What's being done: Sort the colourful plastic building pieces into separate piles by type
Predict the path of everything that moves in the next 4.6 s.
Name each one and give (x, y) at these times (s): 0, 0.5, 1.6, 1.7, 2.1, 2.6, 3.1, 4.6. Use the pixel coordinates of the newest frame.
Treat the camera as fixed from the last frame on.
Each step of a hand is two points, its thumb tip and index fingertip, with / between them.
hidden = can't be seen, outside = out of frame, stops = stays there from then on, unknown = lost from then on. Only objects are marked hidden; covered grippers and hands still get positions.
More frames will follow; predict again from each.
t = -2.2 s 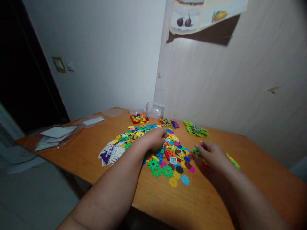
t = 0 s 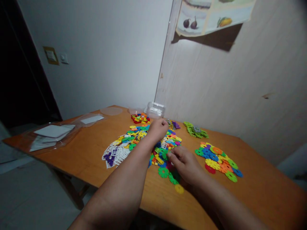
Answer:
large green snowflake disc: (174, 178) (174, 178) (184, 158) (198, 151) (215, 156) (218, 159) stops
large green snowflake disc: (164, 172) (164, 172) (164, 172) (164, 172) (164, 172) (164, 172) (163, 171) (167, 165)
right hand: (170, 154)/(173, 160) (216, 151)/(223, 159) (185, 153)/(189, 159) (198, 147)/(200, 152) (217, 151)/(218, 155) (183, 161)/(184, 163) (161, 173)/(170, 170) (171, 164)/(173, 169)

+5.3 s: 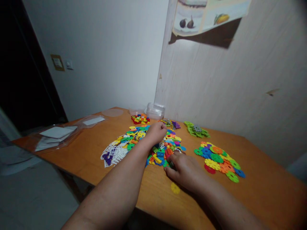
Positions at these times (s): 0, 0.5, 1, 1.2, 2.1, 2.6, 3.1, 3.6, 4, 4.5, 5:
large green snowflake disc: (166, 165) (168, 166) (172, 159) (188, 148) (216, 156) (218, 158) stops
left hand: (164, 130)/(165, 132) (164, 131)/(165, 132) (164, 131)/(165, 132) (164, 130)/(165, 132) (164, 132)/(165, 134) (170, 150)/(173, 151) (166, 152)/(172, 154) (170, 151)/(172, 153) (180, 161)/(176, 156) (179, 159)/(177, 153) (174, 150)/(175, 150)
right hand: (167, 168)/(171, 167) (167, 169)/(171, 165) (170, 161)/(171, 160) (187, 147)/(186, 147) (214, 149)/(217, 151) (184, 155)/(181, 153) (177, 154)/(177, 154) (184, 147)/(184, 154) (183, 149)/(184, 156) (182, 150)/(183, 157) (180, 150)/(181, 157)

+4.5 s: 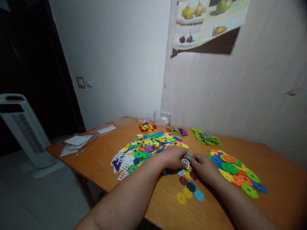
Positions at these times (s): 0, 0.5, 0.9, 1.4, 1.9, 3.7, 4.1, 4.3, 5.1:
small white window piece: (186, 164) (185, 159) (182, 154) (175, 146) (176, 146) (184, 154) (190, 150) (200, 149) (197, 148)
left hand: (187, 168)/(184, 161) (181, 158)/(182, 158) (178, 153)/(179, 152) (170, 144)/(174, 144) (170, 145)/(174, 144) (181, 153)/(183, 153) (176, 146)/(179, 146) (174, 144)/(177, 144) (193, 166)/(190, 163)
right hand: (190, 158)/(192, 166) (188, 159)/(190, 166) (185, 160)/(181, 162) (194, 156)/(190, 153) (194, 157)/(190, 154) (188, 155)/(189, 161) (194, 153)/(194, 157) (200, 153)/(200, 154) (198, 153)/(198, 152)

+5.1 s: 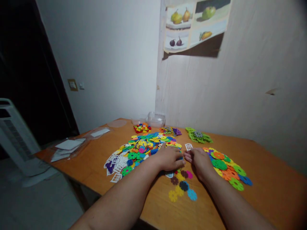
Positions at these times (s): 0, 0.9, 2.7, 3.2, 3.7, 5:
small white window piece: (189, 147) (190, 147) (195, 146) (194, 147) (191, 149) (185, 143)
left hand: (185, 164)/(182, 162) (200, 189)/(191, 177) (180, 175)/(179, 173) (174, 156)/(173, 159) (163, 143)/(165, 144) (153, 128)/(154, 129)
right hand: (190, 152)/(190, 150) (191, 152)/(191, 151) (195, 150)/(199, 152) (195, 151)/(197, 153) (196, 152)/(194, 158) (187, 147)/(188, 149)

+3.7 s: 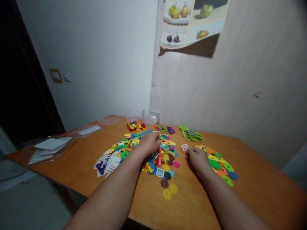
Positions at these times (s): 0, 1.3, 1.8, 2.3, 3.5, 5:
small white window piece: (185, 148) (180, 142) stops
left hand: (157, 141)/(159, 143) (148, 126)/(148, 127) (148, 127)/(149, 128) (148, 125)/(147, 127) (158, 137)/(159, 140) (151, 128)/(153, 130)
right hand: (189, 150)/(187, 156) (181, 145)/(181, 147) (182, 146)/(181, 148) (177, 148)/(173, 144) (212, 151)/(215, 156) (174, 141)/(178, 144)

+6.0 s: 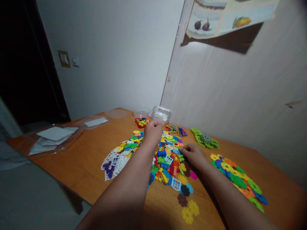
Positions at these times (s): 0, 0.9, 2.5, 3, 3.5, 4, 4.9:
left hand: (163, 126)/(164, 127) (129, 113)/(129, 117) (136, 121)/(142, 125) (135, 119)/(142, 127) (137, 120)/(143, 128) (137, 120)/(143, 129) (136, 119)/(146, 128)
right hand: (181, 149)/(184, 154) (178, 139)/(180, 142) (158, 128)/(160, 129) (169, 137)/(170, 139) (168, 143)/(175, 145) (168, 145)/(176, 149) (175, 138)/(180, 141)

